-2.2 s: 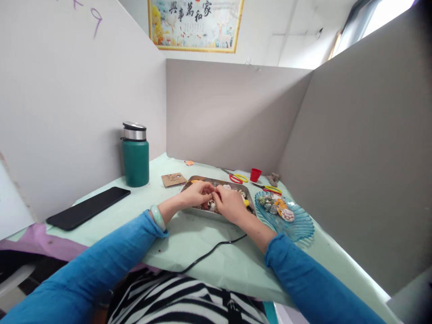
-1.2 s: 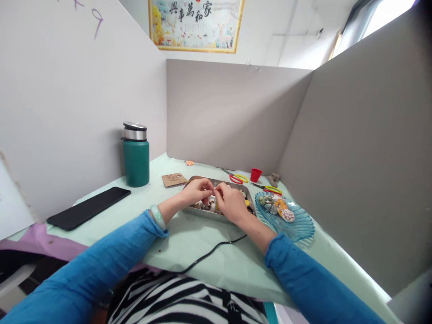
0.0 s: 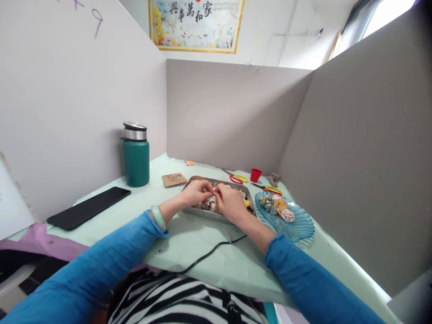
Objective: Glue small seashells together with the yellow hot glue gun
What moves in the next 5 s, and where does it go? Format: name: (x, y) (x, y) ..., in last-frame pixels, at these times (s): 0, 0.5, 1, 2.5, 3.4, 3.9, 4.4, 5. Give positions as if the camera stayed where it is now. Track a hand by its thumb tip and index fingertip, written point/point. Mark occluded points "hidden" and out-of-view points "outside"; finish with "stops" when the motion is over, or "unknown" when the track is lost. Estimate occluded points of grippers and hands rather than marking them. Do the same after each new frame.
left hand: (213, 195)/(212, 195) (212, 194)/(213, 193) (213, 194)/(212, 194) (215, 192)/(212, 195) (217, 187)/(212, 192) stops

